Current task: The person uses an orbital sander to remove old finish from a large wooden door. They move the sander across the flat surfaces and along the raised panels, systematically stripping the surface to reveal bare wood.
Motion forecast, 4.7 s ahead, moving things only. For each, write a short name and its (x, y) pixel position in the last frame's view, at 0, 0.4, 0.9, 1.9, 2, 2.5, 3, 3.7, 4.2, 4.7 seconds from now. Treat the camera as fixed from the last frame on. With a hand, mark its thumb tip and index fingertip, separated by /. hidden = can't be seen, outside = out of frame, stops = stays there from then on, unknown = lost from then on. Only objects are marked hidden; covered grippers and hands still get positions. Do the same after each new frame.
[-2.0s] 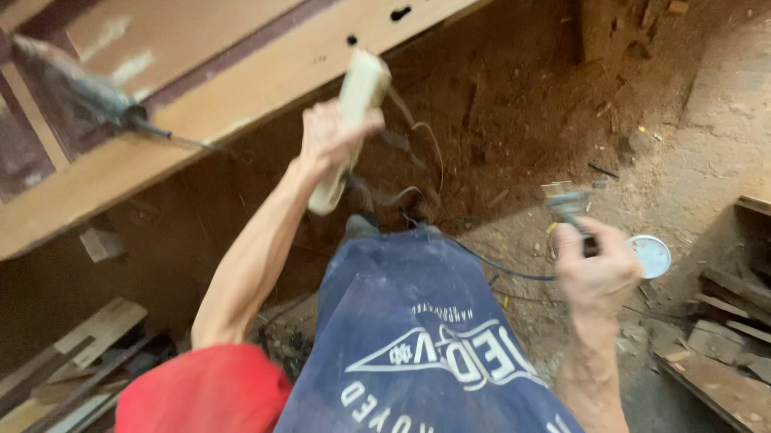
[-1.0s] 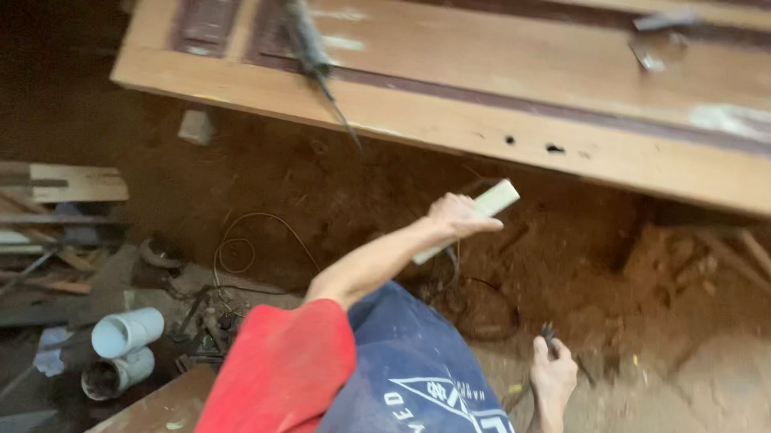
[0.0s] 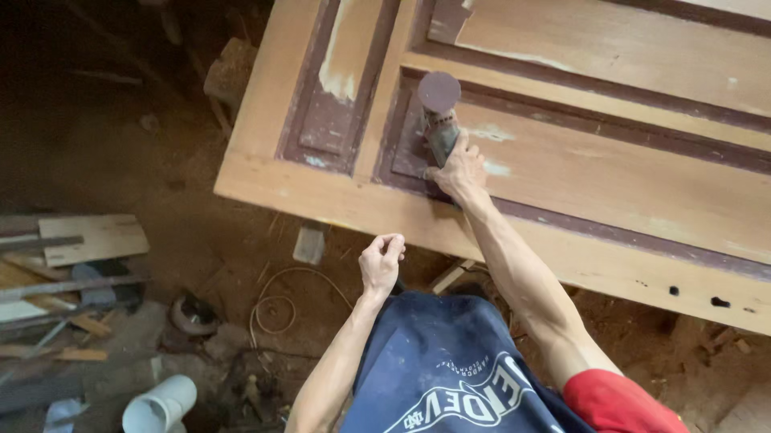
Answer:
grey and red corded sander: (441, 123) (432, 170) (442, 141) (408, 165) (406, 166) (378, 166) (339, 203) (363, 145) (336, 206) (346, 242)
left hand: (399, 237)/(400, 239) (433, 206)/(431, 186) (448, 192)/(420, 173) (412, 194)/(396, 185) (411, 194)/(393, 185) (394, 189)/(375, 192) (292, 214)/(292, 222) (278, 199)/(276, 208) (309, 196)/(315, 191) (392, 233)/(399, 227)
right hand: (429, 171)/(465, 132) (431, 173)/(410, 163) (430, 115)/(421, 123) (400, 129)/(385, 144) (399, 130)/(384, 146) (335, 165)/(345, 157) (291, 201)/(301, 176) (313, 140)/(313, 125) (309, 154)/(306, 158) (402, 231)/(399, 218)

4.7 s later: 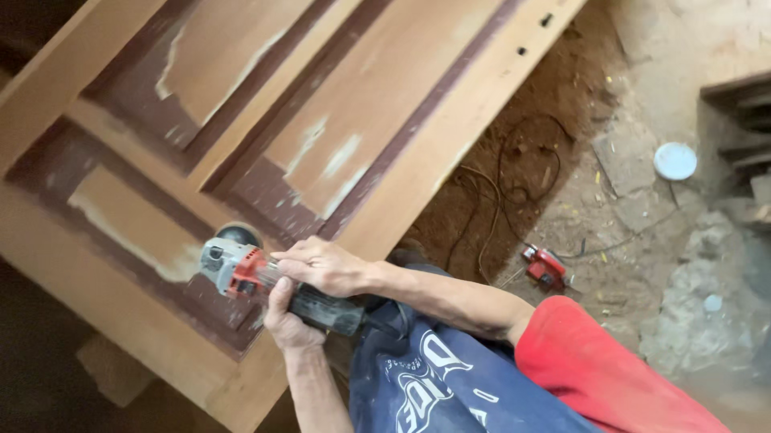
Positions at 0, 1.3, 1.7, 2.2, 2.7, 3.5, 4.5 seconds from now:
grey and red corded sander: (275, 283) (453, 179) (445, 188) (360, 199) (221, 239) outside outside
left hand: (282, 281)/(280, 257) (462, 204)/(450, 161) (445, 202)/(444, 170) (382, 223)/(362, 170) (231, 248)/(208, 212) (11, 191)/outside (49, 310)/(52, 312)
right hand: (285, 273)/(269, 259) (473, 149)/(467, 142) (461, 150)/(453, 152) (424, 163)/(420, 155) (197, 229)/(184, 221) outside outside

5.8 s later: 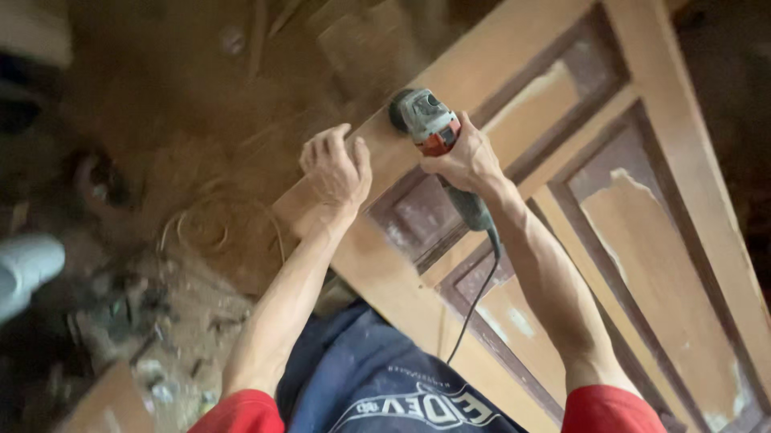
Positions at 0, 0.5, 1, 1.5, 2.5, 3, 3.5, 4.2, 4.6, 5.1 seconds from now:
grey and red corded sander: (443, 154) (519, 6) outside (518, 63) (504, 73) (620, 3) (526, 81) (598, 19) outside (514, 33)
left hand: (358, 140)/(343, 125) (379, 90)/(358, 81) (380, 86)/(358, 78) (412, 106)/(394, 54) (408, 96)/(396, 55) (413, 101)/(398, 61) (408, 95)/(395, 60) (406, 93)/(390, 65) (405, 90)/(389, 63) (405, 87)/(388, 57)
right hand: (426, 162)/(445, 122) (498, 5)/outside outside (504, 66)/(525, 40) (489, 84)/(504, 47) (597, 0)/outside (520, 91)/(525, 67) (581, 18)/outside outside (499, 46)/(517, 8)

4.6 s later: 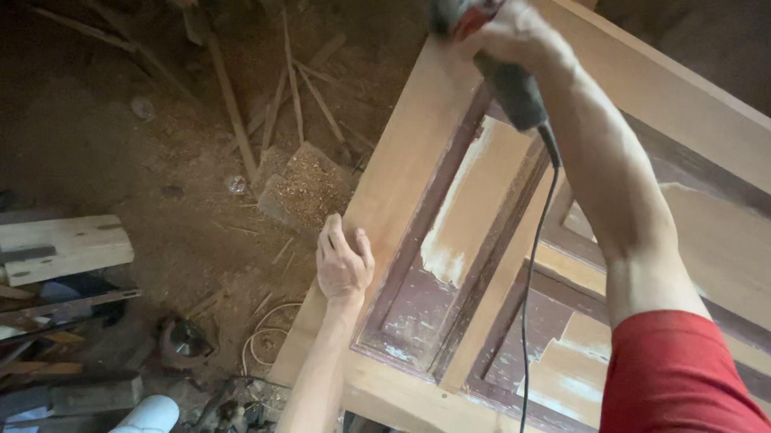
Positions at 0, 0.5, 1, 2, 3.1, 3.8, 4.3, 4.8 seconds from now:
grey and red corded sander: (492, 51) (436, 149) (528, 62) (432, 285) (519, 311) (503, 428) outside (487, 415)
left hand: (358, 230)/(334, 214) (355, 229)/(330, 212) (360, 232)/(336, 215) (327, 322)/(311, 309) (385, 402)/(369, 393) (398, 418)/(382, 405) (400, 423)/(387, 408) (400, 432)/(385, 416)
right hand: (460, 49)/(453, 33) (425, 168)/(432, 124) (502, 65)/(497, 42) (427, 307)/(430, 261) (499, 327)/(497, 286) outside/(498, 398) outside/(505, 409) outside/(478, 381)

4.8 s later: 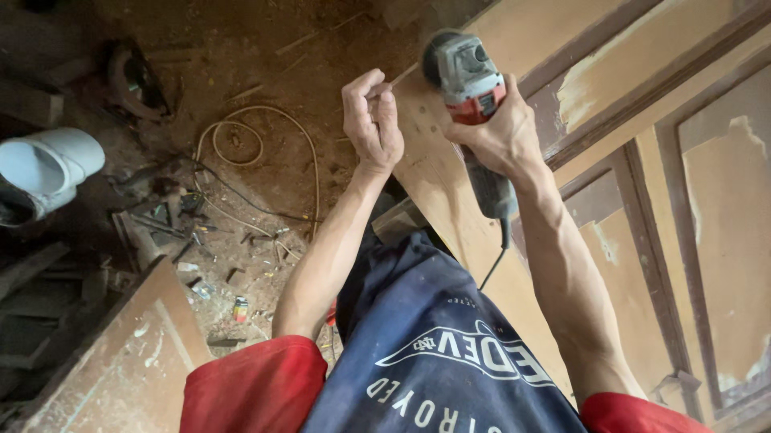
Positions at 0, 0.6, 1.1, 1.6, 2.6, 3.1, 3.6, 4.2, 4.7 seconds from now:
grey and red corded sander: (477, 120) (449, 150) (453, 225) (461, 265) (292, 145) (369, 266) (317, 173) (348, 167) (313, 132)
left hand: (385, 94)/(377, 74) (404, 138)/(399, 120) (484, 250)/(496, 215) (491, 297)/(505, 273) (303, 170)/(334, 142) (396, 295)/(412, 278) (337, 194)/(358, 166) outside (257, 9)/(279, 14)
right hand: (448, 128)/(487, 89) (430, 166)/(469, 127) (440, 227)/(459, 207) (457, 252)/(474, 250) (277, 152)/(312, 158) (368, 251)/(395, 240) (304, 172)/(349, 167) (320, 155)/(363, 152) (282, 125)/(346, 130)

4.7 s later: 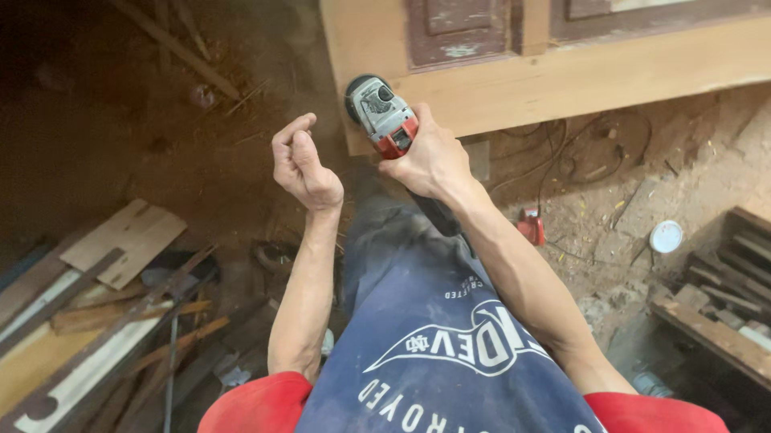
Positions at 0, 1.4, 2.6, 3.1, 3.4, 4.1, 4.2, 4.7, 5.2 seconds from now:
grey and red corded sander: (400, 147) (466, 165) (380, 128) (475, 125) (427, 115) (595, 116) (622, 118) (754, 121) (603, 127)
left hand: (300, 136)/(307, 121) (402, 100)/(400, 86) (297, 116)/(287, 102) (313, 110)/(303, 97) (323, 94)/(313, 79) (518, 92)/(516, 73) (534, 89)/(534, 64) (538, 77)/(535, 53) (542, 66)/(541, 45)
right hand: (383, 169)/(412, 116) (458, 186)/(485, 144) (378, 156)/(397, 106) (453, 144)/(483, 97) (415, 140)/(442, 87) (578, 123)/(600, 102) (610, 121)/(637, 95) (737, 113)/(757, 99) (602, 155)/(614, 117)

